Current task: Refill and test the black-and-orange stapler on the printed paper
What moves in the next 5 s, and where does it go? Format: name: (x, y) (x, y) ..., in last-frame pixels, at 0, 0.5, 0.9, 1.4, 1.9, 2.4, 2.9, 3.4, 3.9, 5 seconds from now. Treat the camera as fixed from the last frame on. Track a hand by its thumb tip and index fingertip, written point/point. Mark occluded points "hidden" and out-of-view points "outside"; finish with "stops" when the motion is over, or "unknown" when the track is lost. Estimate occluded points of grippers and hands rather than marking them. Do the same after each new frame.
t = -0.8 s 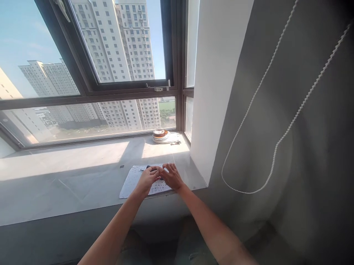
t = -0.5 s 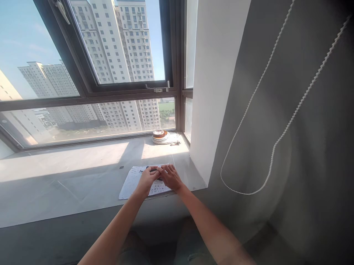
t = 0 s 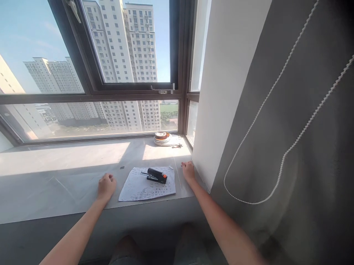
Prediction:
black-and-orange stapler: (157, 176) (157, 176) (157, 176) (157, 176) (156, 173) (154, 163) (157, 162) (158, 162) stops
small strip of staples: (122, 167) (122, 168) (122, 169) (122, 170) (121, 168) (135, 162) (147, 156) stops
printed white paper: (148, 184) (148, 184) (148, 184) (148, 184) (147, 184) (147, 172) (152, 173) stops
left hand: (115, 177)/(116, 175) (123, 172)/(125, 166) (124, 172)/(126, 170) (123, 171)/(125, 171) (122, 171)/(124, 171) (126, 165)/(129, 163) (147, 161)/(150, 159) (149, 163)/(151, 162) (150, 164)/(151, 162) (150, 162)/(150, 160)
right hand: (182, 162)/(180, 165) (183, 161)/(182, 165) (179, 164)/(181, 168) (179, 162)/(180, 163) (155, 178)/(152, 169) (153, 166)/(151, 160) (157, 163)/(155, 158) (157, 164)/(155, 159) (158, 163)/(155, 158) (159, 161)/(157, 156)

